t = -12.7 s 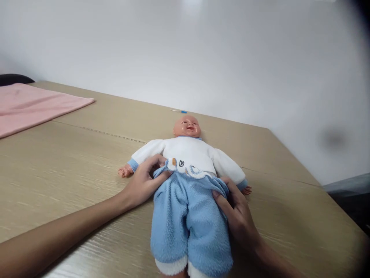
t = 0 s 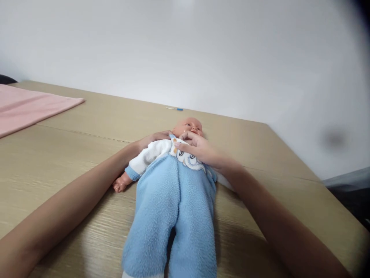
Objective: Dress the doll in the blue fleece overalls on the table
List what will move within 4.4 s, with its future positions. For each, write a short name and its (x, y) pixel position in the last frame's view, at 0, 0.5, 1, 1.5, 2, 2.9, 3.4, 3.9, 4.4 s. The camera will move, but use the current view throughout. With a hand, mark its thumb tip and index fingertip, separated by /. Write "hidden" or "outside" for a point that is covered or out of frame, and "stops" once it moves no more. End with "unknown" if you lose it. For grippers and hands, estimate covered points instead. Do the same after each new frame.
left hand: (166, 154)/(171, 149) (171, 140)/(173, 145) (168, 143)/(163, 143) (160, 157)/(165, 144) unknown
right hand: (170, 147)/(179, 145) (186, 156)/(191, 154) (186, 156)/(191, 155) (200, 163)/(200, 161) (201, 161)/(200, 160) (244, 195)/(247, 178) (245, 197)/(245, 179) (240, 181)/(244, 170) (213, 173)/(226, 170)

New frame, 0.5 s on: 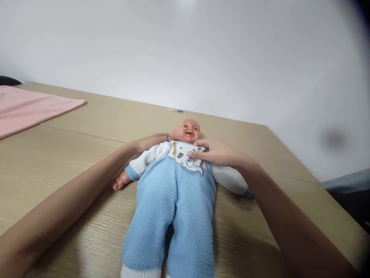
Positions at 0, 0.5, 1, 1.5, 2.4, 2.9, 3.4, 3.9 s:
left hand: (171, 141)/(173, 145) (168, 144)/(164, 144) (160, 157)/(165, 145) unknown
right hand: (185, 157)/(190, 155) (186, 157)/(190, 156) (199, 163)/(200, 161) (200, 162)/(200, 161) (243, 196)/(246, 179) (244, 198)/(244, 180) (239, 182)/(243, 171) (212, 174)/(225, 170)

